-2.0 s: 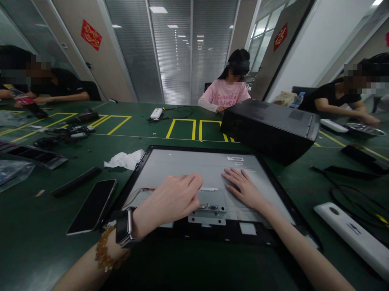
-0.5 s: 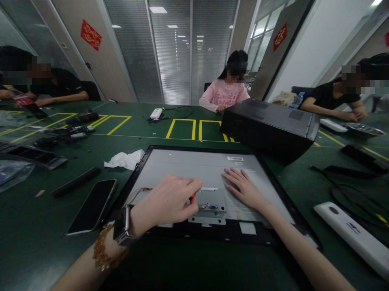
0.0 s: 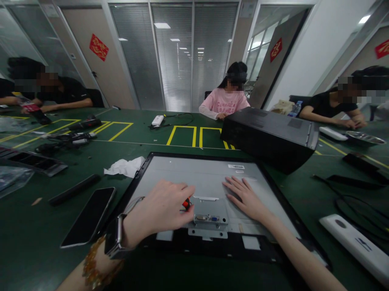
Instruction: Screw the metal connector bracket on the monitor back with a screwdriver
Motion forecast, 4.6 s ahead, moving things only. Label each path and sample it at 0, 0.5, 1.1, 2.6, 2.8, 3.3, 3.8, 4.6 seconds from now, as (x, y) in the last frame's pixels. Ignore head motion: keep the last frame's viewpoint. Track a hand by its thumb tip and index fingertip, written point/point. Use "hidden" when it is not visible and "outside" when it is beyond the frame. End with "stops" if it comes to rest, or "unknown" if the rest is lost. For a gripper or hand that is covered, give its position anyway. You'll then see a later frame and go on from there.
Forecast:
orange and black screwdriver: (186, 205) (188, 205) (192, 201) (194, 203) (193, 203) (207, 208) (209, 210) (210, 220)
left hand: (190, 205)/(186, 204) (191, 206)/(190, 203) (192, 204)/(193, 205) (199, 205)/(194, 205) (197, 205)/(194, 205) (212, 210)/(209, 208) (213, 213)/(210, 209) (209, 226)/(220, 221)

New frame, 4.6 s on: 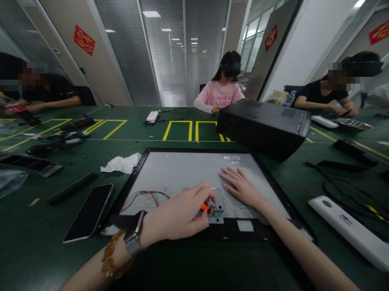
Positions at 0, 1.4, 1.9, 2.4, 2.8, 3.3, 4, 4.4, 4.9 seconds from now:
orange and black screwdriver: (205, 207) (204, 203) (203, 201) (199, 202) (204, 203) (200, 205) (197, 203) (201, 206) (201, 202)
left hand: (204, 213)/(214, 207) (209, 206)/(204, 203) (201, 204)/(204, 200) (209, 205)/(197, 198) (199, 206)/(204, 201) (203, 208)/(200, 207) (206, 206)/(196, 202) (199, 208)/(203, 201) (209, 204)/(200, 195)

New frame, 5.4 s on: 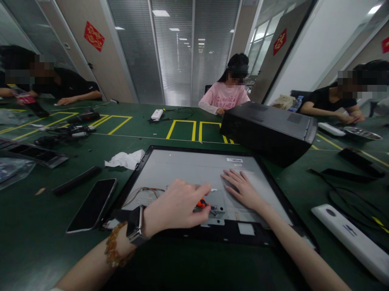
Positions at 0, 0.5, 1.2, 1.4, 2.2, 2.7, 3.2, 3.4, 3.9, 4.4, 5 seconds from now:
left hand: (208, 207)/(205, 198) (213, 205)/(205, 197) (215, 203)/(196, 195) (212, 200)/(203, 193) (213, 203)/(208, 197) (208, 201)/(206, 196) (212, 203)/(207, 198) (209, 207)/(210, 201) (211, 203)/(209, 199) (214, 205)/(207, 201) (215, 206)/(206, 203)

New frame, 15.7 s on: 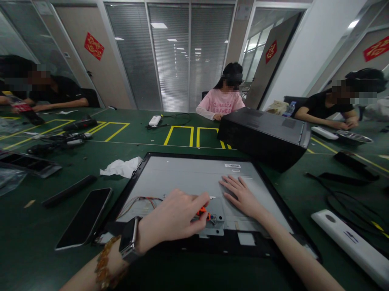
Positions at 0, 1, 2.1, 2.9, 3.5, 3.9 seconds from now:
orange and black screwdriver: (203, 213) (204, 209) (180, 194) (183, 196) (183, 203) (184, 203)
left hand: (204, 214)/(205, 210) (210, 211)/(204, 205) (185, 190)/(181, 198) (183, 200)/(184, 201) (188, 204)/(186, 206) (190, 198)/(185, 203)

